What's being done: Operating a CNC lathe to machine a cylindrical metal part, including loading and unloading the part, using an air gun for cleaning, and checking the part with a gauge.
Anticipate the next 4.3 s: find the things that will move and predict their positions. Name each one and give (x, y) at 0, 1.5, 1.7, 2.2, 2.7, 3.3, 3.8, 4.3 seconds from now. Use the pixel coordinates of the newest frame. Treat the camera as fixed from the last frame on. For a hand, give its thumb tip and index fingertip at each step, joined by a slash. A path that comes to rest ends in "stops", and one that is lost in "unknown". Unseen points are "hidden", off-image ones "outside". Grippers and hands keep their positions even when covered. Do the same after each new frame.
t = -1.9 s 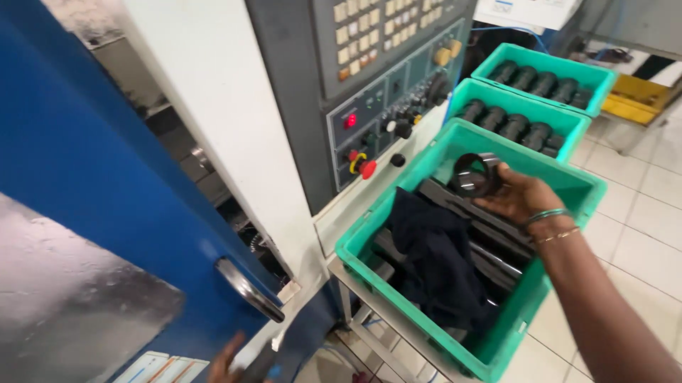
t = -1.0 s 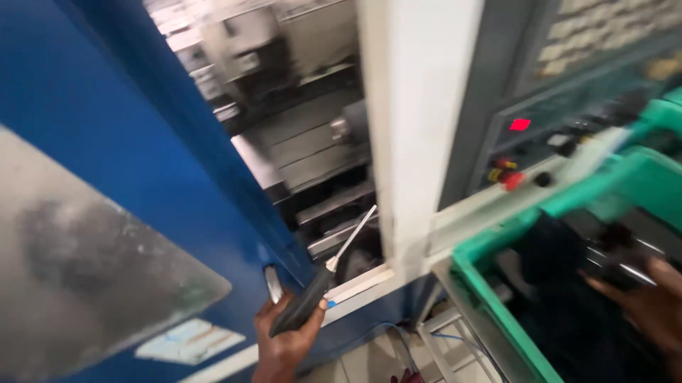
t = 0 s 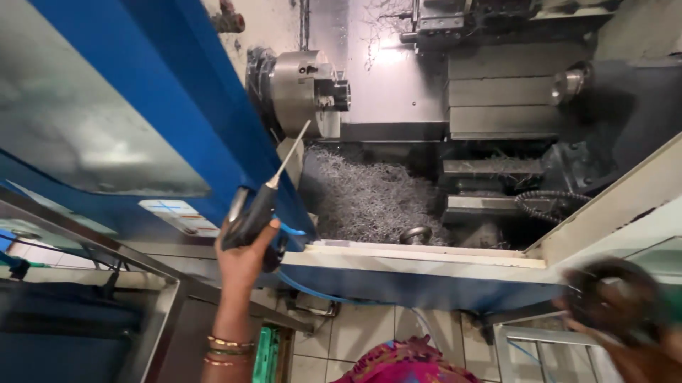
blue sliding lathe door with window: (123, 117) (161, 69) stops
black air gun with long nozzle: (256, 213) hidden hidden hidden (358, 198) (377, 131) (332, 94) (341, 104)
black metal ring: (613, 296) (360, 47) (353, 42) (348, 41) (360, 47) (445, 111) (445, 120) (440, 122)
black metal ring: (340, 95) (341, 75) (339, 75) (341, 74) (351, 79) (434, 125) (437, 129) (433, 132)
right hand: (642, 306)/(581, 251) (379, 32)/(349, 54) (374, 27)/(341, 48) (368, 25)/(338, 45) (381, 30)/(353, 50) (467, 94)/(439, 106) (467, 102)/(437, 116) (460, 104)/(431, 118)

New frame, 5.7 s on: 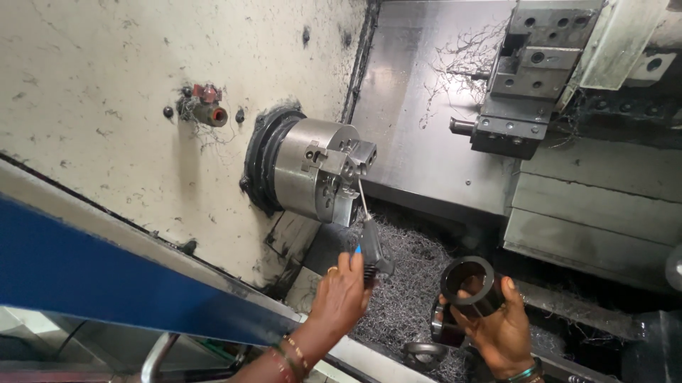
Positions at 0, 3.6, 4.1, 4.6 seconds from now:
blue sliding lathe door with window: (96, 271) (96, 271) (96, 271) outside
black air gun with long nozzle: (371, 247) hidden hidden (187, 377)
black metal ring: (472, 286) (367, 169) (370, 168) (386, 173)
black metal ring: (447, 322) (375, 203) (378, 203) (403, 208)
right hand: (508, 278)/(462, 277) (367, 176)/(373, 166) (367, 173)/(375, 164) (389, 176)/(396, 168)

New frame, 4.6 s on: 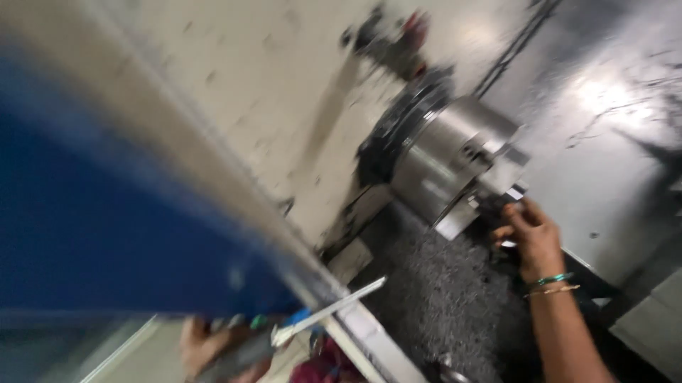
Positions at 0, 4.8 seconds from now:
black metal ring: (503, 200) (487, 265)
black metal ring: (507, 247) outside
right hand: (510, 207)/(515, 198) outside

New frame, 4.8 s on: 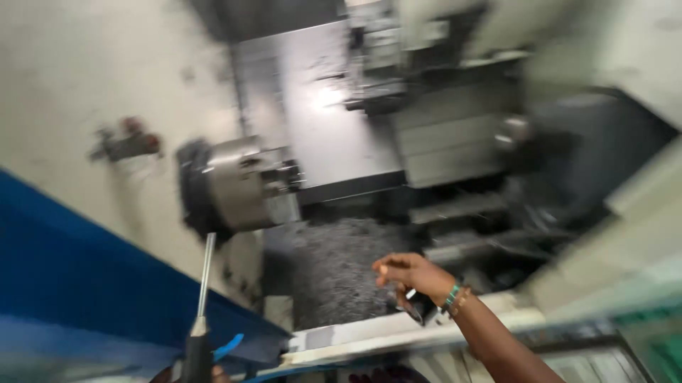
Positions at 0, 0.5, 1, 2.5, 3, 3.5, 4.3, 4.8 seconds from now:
blue sliding lathe door with window: hidden hidden (92, 281) (306, 139) (329, 168) (332, 244) stops
black air gun with long nozzle: hidden hidden (158, 330) (584, 321) (524, 322) outside outside outside
black metal ring: (420, 305) outside outside hidden hidden outside outside outside
right hand: (382, 267)/(377, 265) outside outside unknown

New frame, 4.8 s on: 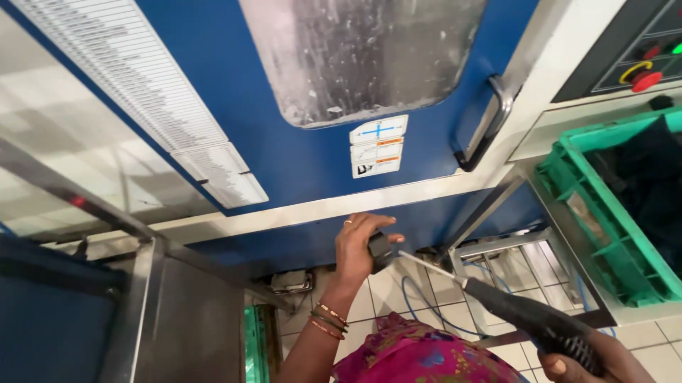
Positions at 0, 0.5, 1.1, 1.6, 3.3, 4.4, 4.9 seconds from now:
black air gun with long nozzle: (522, 314) (520, 326) (537, 324) (518, 340) hidden hidden hidden
black metal ring: (382, 251) (382, 256) (383, 263) (372, 263) (309, 337) outside outside
left hand: (381, 222)/(379, 210) (409, 228)/(414, 218) (396, 224)/(411, 225) (403, 246)/(409, 225) (334, 346)/(308, 308) outside outside
right hand: (544, 356)/(547, 335) (538, 357)/(542, 327) (569, 360)/(577, 346) (548, 361)/(552, 352) unknown

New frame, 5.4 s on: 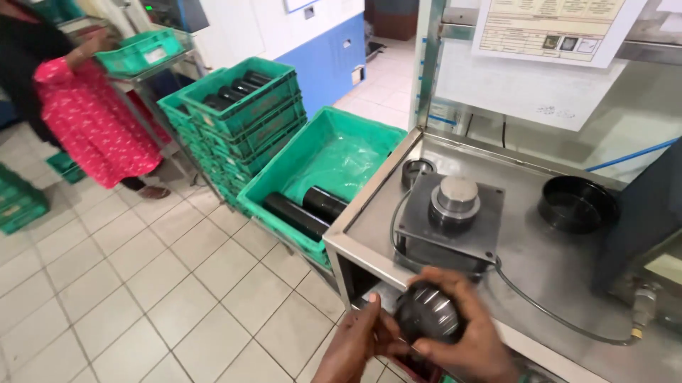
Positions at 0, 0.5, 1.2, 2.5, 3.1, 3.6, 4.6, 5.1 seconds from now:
black metal ring: (430, 314) (457, 192) (436, 191) (429, 186) (426, 191) (423, 178) (428, 179) (382, 166)
left hand: (369, 296)/(391, 318) (401, 212)/(403, 223) (400, 210)/(405, 226) (394, 207)/(398, 223) (394, 207)/(400, 222) (396, 197)/(402, 213) (395, 195)/(402, 210) (349, 176)/(367, 172)
right hand: (417, 348)/(427, 275) (436, 203)/(475, 158) (411, 198)/(453, 169) (408, 196)/(440, 166) (403, 194)/(450, 172) (410, 197)/(425, 155) (404, 191)/(442, 153) (357, 187)/(394, 133)

